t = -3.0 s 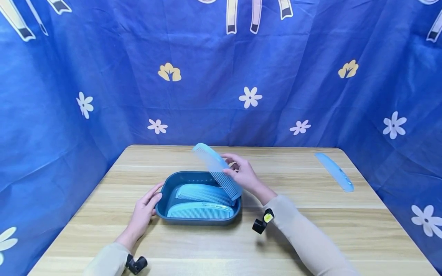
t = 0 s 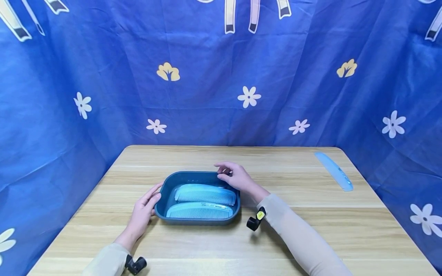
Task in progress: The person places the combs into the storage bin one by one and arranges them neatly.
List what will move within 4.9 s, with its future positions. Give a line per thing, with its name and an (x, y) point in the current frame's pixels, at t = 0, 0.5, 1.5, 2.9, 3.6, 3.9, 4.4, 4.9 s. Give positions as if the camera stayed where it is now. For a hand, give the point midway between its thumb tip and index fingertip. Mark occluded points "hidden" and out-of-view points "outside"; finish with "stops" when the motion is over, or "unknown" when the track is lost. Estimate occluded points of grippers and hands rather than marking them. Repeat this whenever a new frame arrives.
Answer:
right hand: (204, 171) (213, 166) (231, 163) (255, 165) (268, 165) (274, 164) (283, 165) (296, 168)

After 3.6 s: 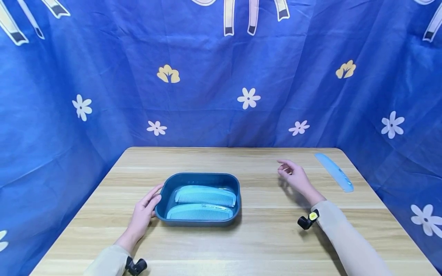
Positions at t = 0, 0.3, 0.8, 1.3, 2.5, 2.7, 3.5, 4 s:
right hand: (268, 166) (274, 165) (283, 166) (296, 169) (322, 165) (325, 166) (329, 168) (328, 170)

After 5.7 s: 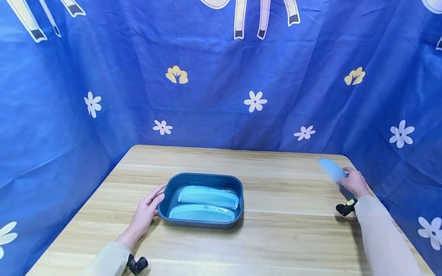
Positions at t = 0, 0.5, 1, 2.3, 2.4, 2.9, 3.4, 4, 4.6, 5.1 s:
light blue plastic comb: (339, 177) (338, 177) (340, 177) (319, 169) (317, 169) (308, 169) (298, 168) (287, 169) (275, 171) (264, 174)
right hand: (331, 175) (332, 174) (332, 172) (312, 163) (310, 163) (302, 164) (292, 163) (279, 163) (267, 165) (254, 168)

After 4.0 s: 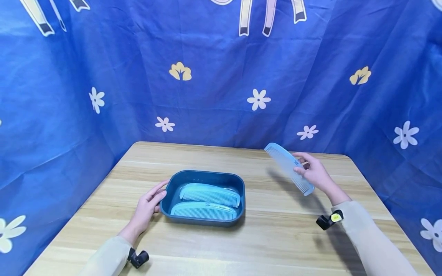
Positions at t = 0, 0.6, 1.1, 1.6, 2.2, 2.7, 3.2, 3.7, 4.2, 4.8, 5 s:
light blue plastic comb: (289, 168) (278, 170) (267, 173) (253, 175) (237, 177) (224, 177) (215, 179) (211, 184) (211, 188) (210, 191) (210, 193)
right hand: (282, 162) (270, 164) (257, 167) (244, 169) (227, 171) (215, 171) (206, 174) (202, 178) (200, 182) stops

